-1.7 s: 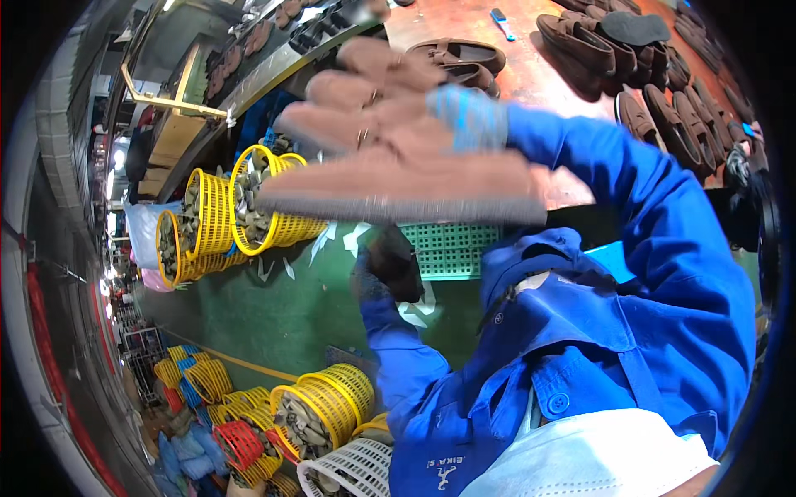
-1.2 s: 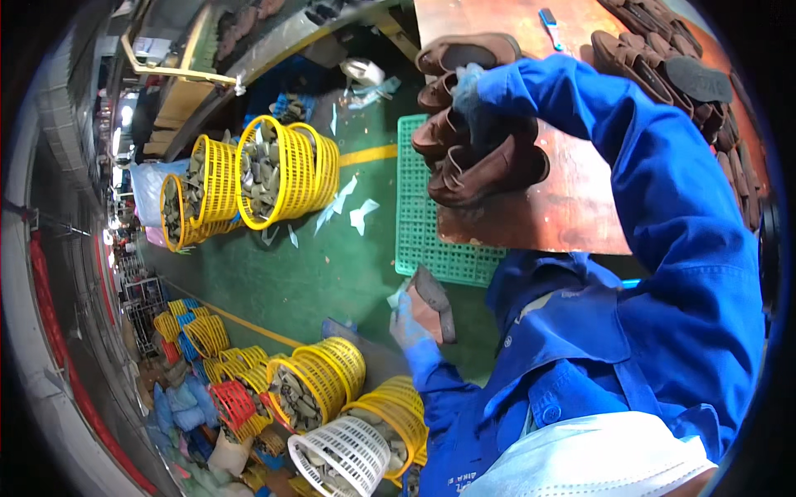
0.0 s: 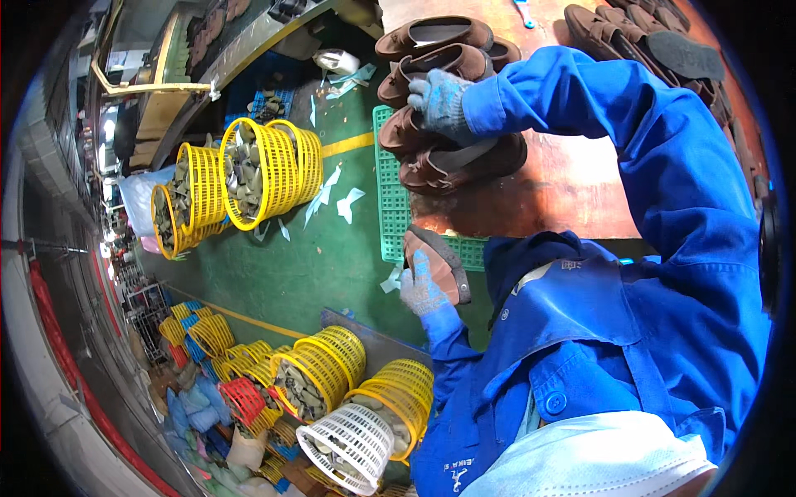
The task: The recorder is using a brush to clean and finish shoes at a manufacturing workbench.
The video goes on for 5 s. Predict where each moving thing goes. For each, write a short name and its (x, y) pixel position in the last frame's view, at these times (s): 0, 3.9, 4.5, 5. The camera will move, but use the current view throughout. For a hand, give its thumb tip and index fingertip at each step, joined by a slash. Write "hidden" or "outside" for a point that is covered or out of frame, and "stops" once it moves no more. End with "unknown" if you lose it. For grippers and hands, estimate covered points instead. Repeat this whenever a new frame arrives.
bunch of brown loafers: (445, 109) (439, 90) stops
left hand: (418, 254)/(424, 269) (469, 180)/(452, 166) (473, 122)/(460, 109) (548, 180)/(541, 166)

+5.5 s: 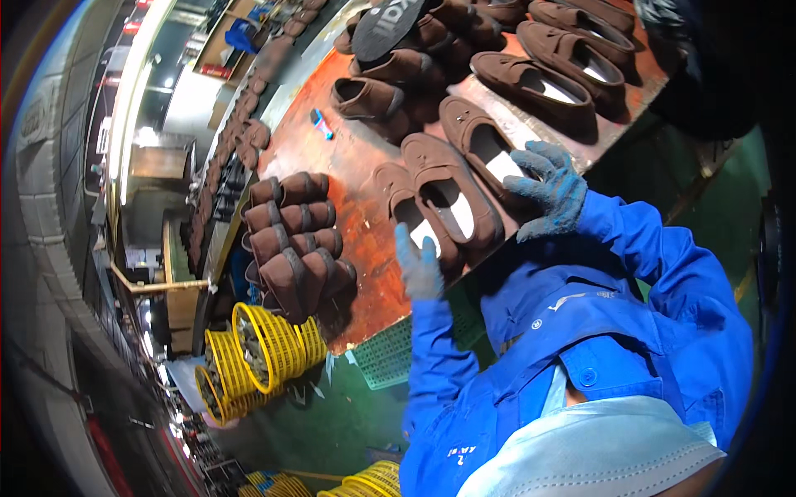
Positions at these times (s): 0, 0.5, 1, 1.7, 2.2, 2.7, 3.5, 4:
blue shoe brush: (322, 124) (322, 124) (322, 124) (316, 132) (332, 160) (536, 153) (480, 106) (503, 98)
brown suede loafer: (410, 214) (429, 194) (429, 194) (429, 194) (429, 194) (429, 194) (409, 189) (408, 188)
brown suede loafer: (489, 149) (497, 128) (510, 133) (509, 133) (509, 128) (522, 93) stops
left hand: (425, 240)/(400, 230) (374, 186)/(371, 188) (345, 132)/(323, 140) (333, 139)/(324, 148) (338, 177)/(339, 180) (521, 219)/(516, 209) (482, 221)/(452, 214) (487, 218)/(464, 218)
right hand: (528, 231)/(514, 178) (527, 188)/(535, 121) (535, 195)/(541, 129) (547, 176)/(552, 123) (545, 166)/(562, 121) (518, 217)/(510, 194) (478, 135)/(483, 135) (507, 129)/(508, 123)

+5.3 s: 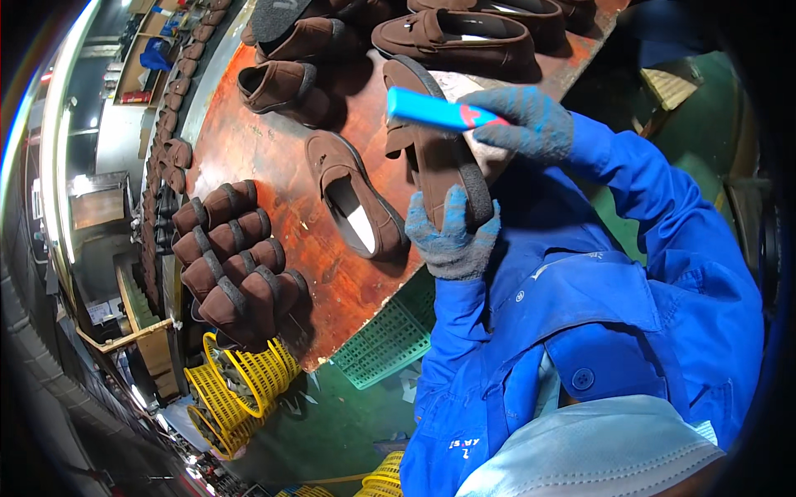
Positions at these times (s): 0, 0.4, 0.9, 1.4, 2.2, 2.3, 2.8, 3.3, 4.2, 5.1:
blue shoe brush: (445, 113) (443, 186) (448, 204) (437, 181) (407, 90) (407, 95) (453, 116) (451, 141) (484, 134) (510, 116)
brown suede loafer: (435, 149) (424, 146) (426, 148) (431, 150) (433, 166) (431, 164) (431, 162) (421, 186) (440, 179) (454, 162)
left hand: (492, 209)/(454, 189) (494, 215)/(445, 216) (502, 221)/(447, 207) (490, 220)/(444, 228) (406, 174)/(423, 159) (396, 173)/(420, 153) (400, 161)/(407, 133) (445, 184)/(422, 164) (468, 198)/(449, 174) (478, 189)/(466, 159)
right hand: (483, 136)/(462, 102) (487, 190)/(453, 168) (487, 196)/(460, 187) (472, 178)/(440, 162) (429, 116)/(422, 89) (431, 121)/(423, 97) (477, 147)/(459, 136) (491, 167)/(472, 144) (530, 163)/(503, 140) (551, 153)/(523, 128)

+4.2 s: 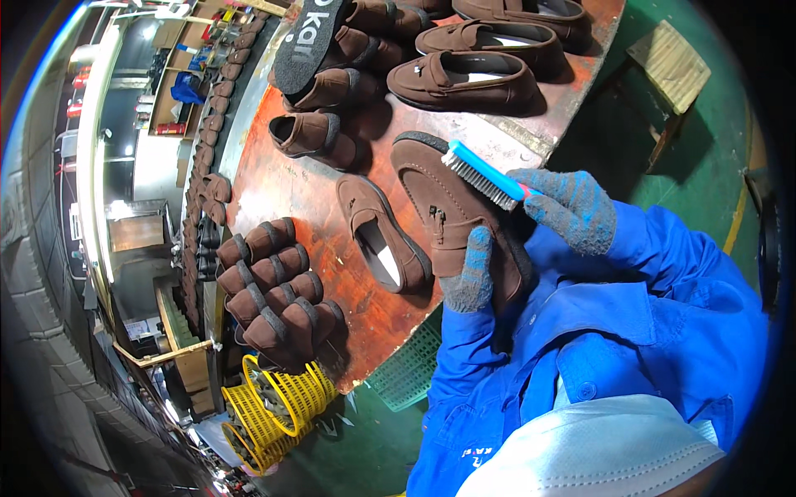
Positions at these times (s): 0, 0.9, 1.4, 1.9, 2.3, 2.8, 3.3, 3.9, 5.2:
blue shoe brush: (490, 176) (510, 159) (573, 109) (552, 117) (594, 124) (532, 151) (498, 175) (633, 102) (417, 171)
brown suede loafer: (458, 217) (468, 202) (485, 171) (481, 195) (492, 195) (498, 206) (492, 204) (494, 192) (446, 195)
left hand: (482, 234)/(466, 212) (490, 227)/(478, 198) (519, 191)/(517, 168) (521, 184)/(515, 163) (522, 186)/(515, 166) (531, 190)/(523, 169) (528, 200)/(516, 175) (533, 226)/(516, 190) (477, 178)/(462, 141)
right hand: (532, 201)/(508, 180) (549, 191)/(524, 168) (596, 130)/(576, 114) (589, 132)/(567, 99) (621, 146)/(593, 105) (563, 157)/(527, 124) (536, 177)/(513, 149) (661, 131)/(642, 95) (482, 184)/(457, 142)

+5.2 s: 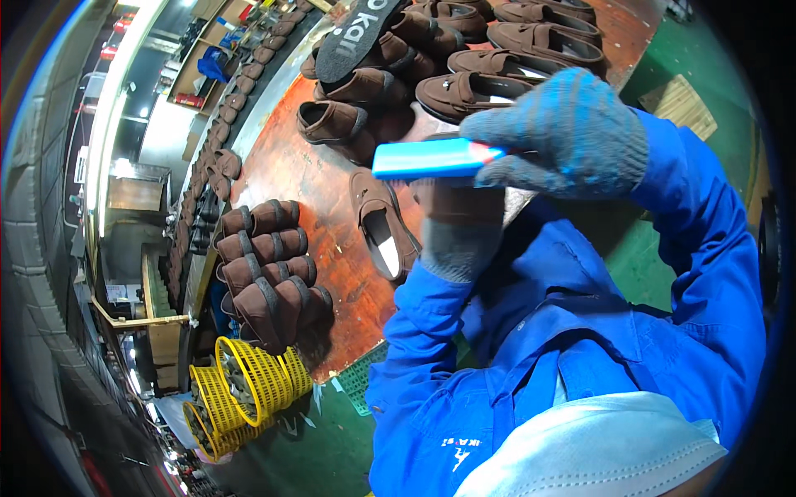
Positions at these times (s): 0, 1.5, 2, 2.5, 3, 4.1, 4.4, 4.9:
blue shoe brush: (443, 158) (491, 165) (468, 158) (537, 169) (555, 176) (627, 151) (571, 134) (463, 201)
brown suede loafer: (458, 193) (453, 179) (451, 179) (464, 175) (459, 173) (423, 138) (494, 192) (478, 188)
left hand: (487, 182)/(480, 147) (499, 190)/(502, 182) (503, 182)/(506, 168) (505, 191)/(509, 172) (499, 192)/(497, 169) (485, 187)/(472, 167) (488, 213)/(482, 210) (488, 216)/(484, 210)
right hand: (496, 177)/(479, 141) (514, 179)/(507, 161) (500, 171)/(484, 149) (565, 182)/(550, 157) (576, 190)/(564, 165) (637, 183)/(636, 155) (601, 158)/(593, 133) (506, 205)/(486, 189)

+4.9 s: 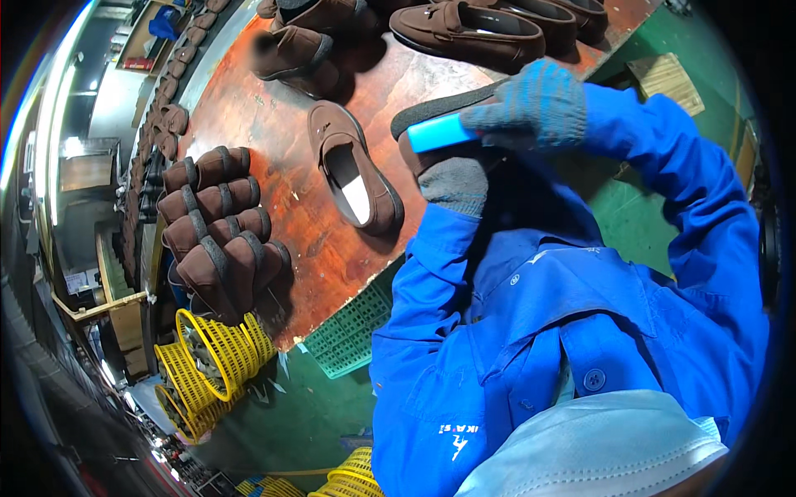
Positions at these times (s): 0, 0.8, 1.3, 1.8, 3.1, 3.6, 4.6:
blue shoe brush: (450, 130) (482, 115) (621, 63) (456, 116) (467, 40) (425, 115) (430, 172)
brown suede loafer: (458, 124) (461, 141) (470, 103) (376, 137) (431, 121) (428, 123) (428, 135)
left hand: (467, 155)/(463, 149) (467, 154)/(465, 148) (465, 147)/(457, 150) (393, 174)/(380, 172) (401, 188)/(399, 182) (426, 183)/(392, 173) (483, 217)/(429, 206)
right hand: (501, 138)/(478, 118) (524, 118)/(505, 104) (647, 83)/(631, 62) (480, 122)/(473, 110) (482, 47)/(481, 35) (469, 134)/(448, 103) (478, 177)/(449, 159)

